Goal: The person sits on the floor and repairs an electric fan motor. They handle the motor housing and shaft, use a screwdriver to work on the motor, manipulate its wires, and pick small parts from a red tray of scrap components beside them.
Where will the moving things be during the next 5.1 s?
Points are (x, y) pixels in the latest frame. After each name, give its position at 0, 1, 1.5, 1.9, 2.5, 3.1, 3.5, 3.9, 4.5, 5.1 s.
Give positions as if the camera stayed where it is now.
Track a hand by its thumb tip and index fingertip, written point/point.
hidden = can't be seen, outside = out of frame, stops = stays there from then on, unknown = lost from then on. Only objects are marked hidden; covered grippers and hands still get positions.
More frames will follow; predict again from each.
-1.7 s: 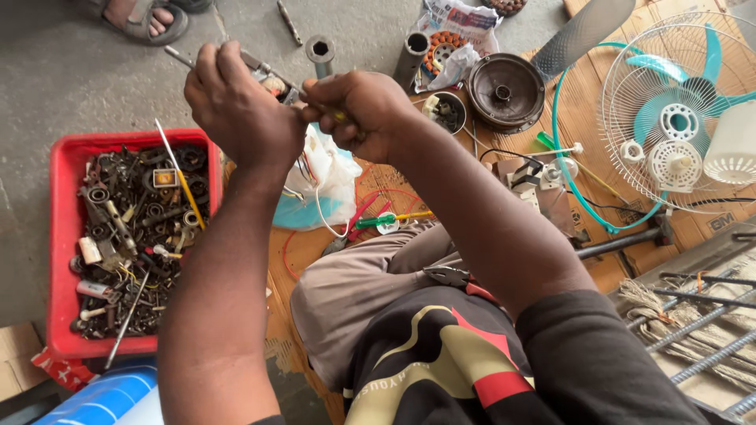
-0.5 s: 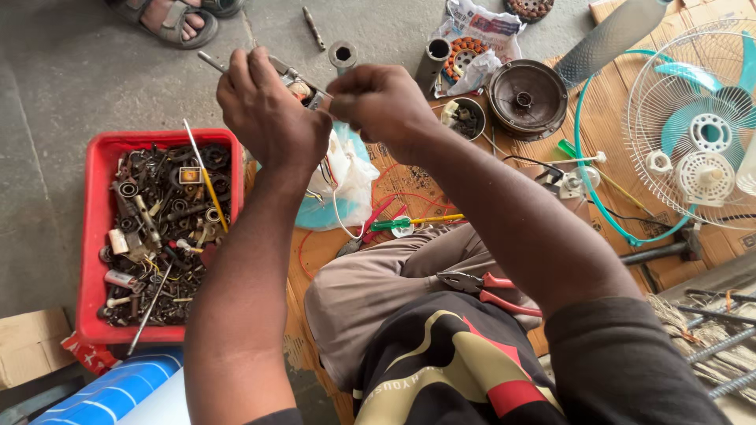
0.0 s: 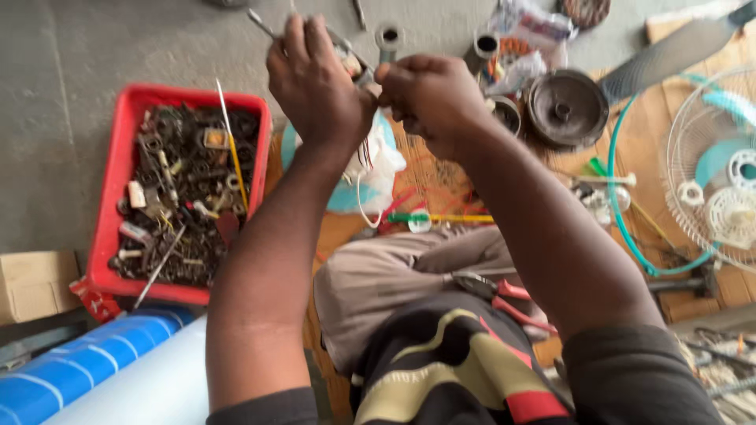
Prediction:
metal fan motor with shaft and wires: (333, 59) (324, 70) (316, 82) (314, 74) (312, 67) (312, 68) (312, 68) (320, 64) stops
long yellow screwdriver with green handle: (443, 217) (443, 217) (443, 217) (459, 217) (493, 163) (530, 155) (512, 143) (646, 149) (540, 115) (522, 119)
left hand: (355, 75)/(318, 19) (385, 107)/(314, 4) (328, 146)/(305, 19) (342, 119)/(288, 21) (346, 107)/(288, 18) (348, 106)/(287, 24) (341, 127)/(286, 17) (346, 121)/(290, 14) (351, 121)/(286, 22) (350, 119)/(286, 21)
right hand: (385, 80)/(382, 81) (446, 184)/(447, 174) (492, 224)/(491, 214) (503, 228)/(500, 220) (488, 161)/(481, 156) (489, 194)/(481, 186) (525, 231)/(529, 201) (712, 161)/(710, 154) (628, 128)/(692, 115) (609, 131)/(666, 114)

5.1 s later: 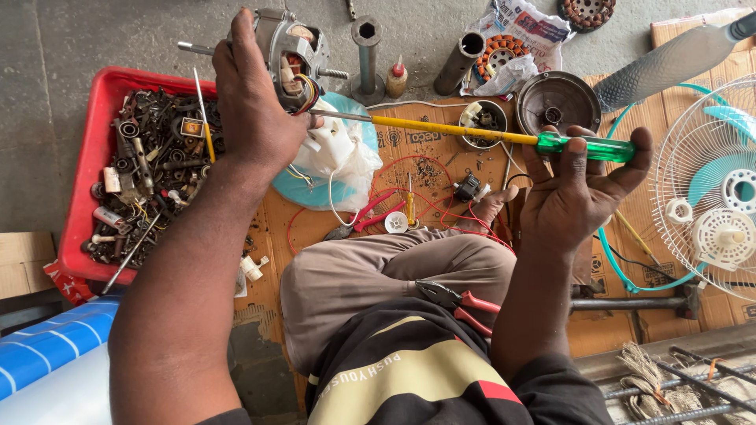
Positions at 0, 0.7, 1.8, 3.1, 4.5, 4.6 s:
long yellow screwdriver with green handle: (478, 133) (453, 132) (453, 113) (456, 122) stops
left hand: (319, 117)/(241, 13) (296, 111)/(225, 22) (295, 107)/(218, 18) stops
right hand: (583, 146)/(647, 131) (613, 141)/(634, 117) (591, 129)/(613, 113) (601, 132)/(631, 106) (611, 137)/(637, 109) (615, 134)/(640, 108)

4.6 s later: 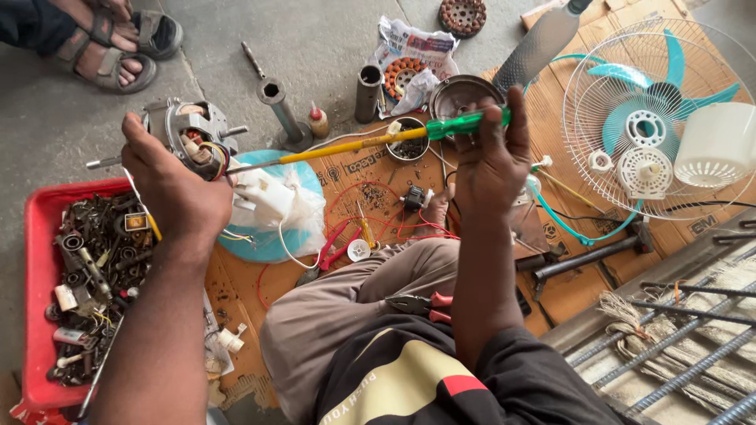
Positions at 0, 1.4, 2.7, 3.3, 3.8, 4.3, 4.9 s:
metal fan motor with shaft and wires: (187, 139) (185, 141) (192, 139) (198, 132) (221, 104) (211, 110) (205, 108)
long yellow screwdriver with green handle: (372, 142) (369, 139) (381, 138) (394, 134) (416, 120) (434, 109) (388, 169)
left hand: (225, 168)/(124, 118) (222, 173)/(119, 127) (225, 172)/(126, 121) (220, 146)/(140, 107) (227, 131)/(158, 85) (227, 140)/(154, 89) (260, 113)/(151, 78)
right hand: (501, 112)/(513, 86) (498, 120)/(509, 92) (511, 107)/(523, 78) (511, 118)/(529, 87) unknown

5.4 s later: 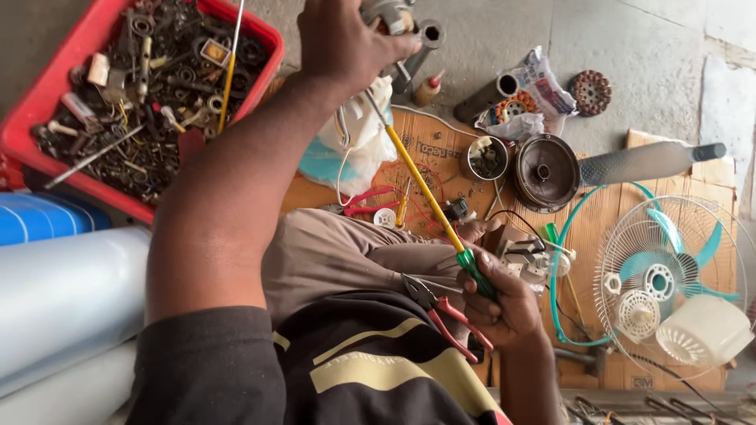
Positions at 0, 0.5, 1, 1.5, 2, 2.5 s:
metal fan motor with shaft and wires: (384, 18) (372, 21) (360, 25) (354, 22) stops
long yellow screwdriver with green handle: (430, 198) (424, 212) (412, 212) (394, 205) (406, 202) (413, 201)
right hand: (488, 261)/(468, 246) (471, 273)/(450, 251) (452, 268)/(433, 252) (446, 271)/(434, 261) (445, 277)/(451, 261) (444, 280)/(451, 253)

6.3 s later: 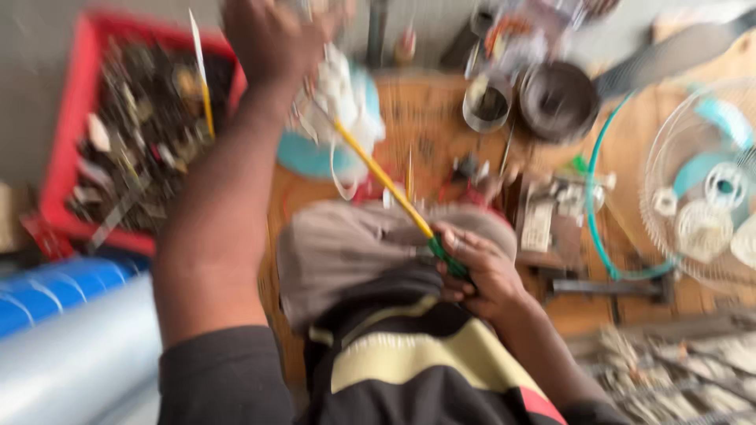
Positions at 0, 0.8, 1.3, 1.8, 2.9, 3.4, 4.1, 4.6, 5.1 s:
metal fan motor with shaft and wires: (305, 14) (316, 1) outside outside outside outside (302, 4) (293, 2) (304, 8)
long yellow screwdriver with green handle: (390, 187) (397, 180) (379, 195) (386, 171) (449, 119) (447, 122) (443, 140) (432, 132) (433, 148)
left hand: (338, 18)/outside outside unknown
right hand: (451, 230)/(432, 224) (450, 259)/(448, 248) (446, 313)/(432, 287) (445, 276)/(418, 236) (515, 220)/(524, 191) (505, 218)/(514, 189) (497, 242)/(502, 202) (516, 218)/(502, 181) (503, 228)/(490, 195)

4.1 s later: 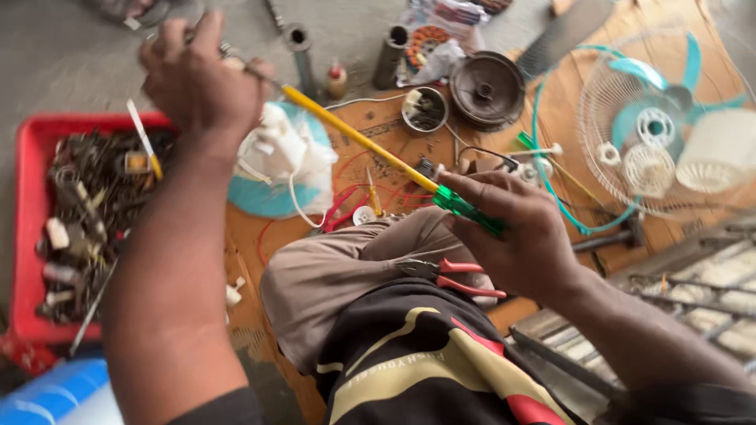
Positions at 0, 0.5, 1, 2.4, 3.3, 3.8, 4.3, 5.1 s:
metal fan motor with shaft and wires: (222, 61) (212, 62) (224, 64) (217, 53) (215, 66) (214, 74) (220, 60) hidden
long yellow screwdriver with green handle: (378, 150) (368, 146) (374, 159) (372, 147) (363, 186) (378, 154) (378, 149) (355, 190)
left hand: (253, 67)/(218, 26) (265, 59)/(233, 44) (247, 56)/(223, 45) (250, 59)/(227, 51) unknown
right hand: (454, 228)/(446, 191) (465, 202)/(444, 172) (457, 214)/(438, 188) (462, 188)/(436, 181) (441, 250)/(441, 231) (473, 186)/(452, 187) (450, 216)/(454, 184) (459, 314)/(441, 292)

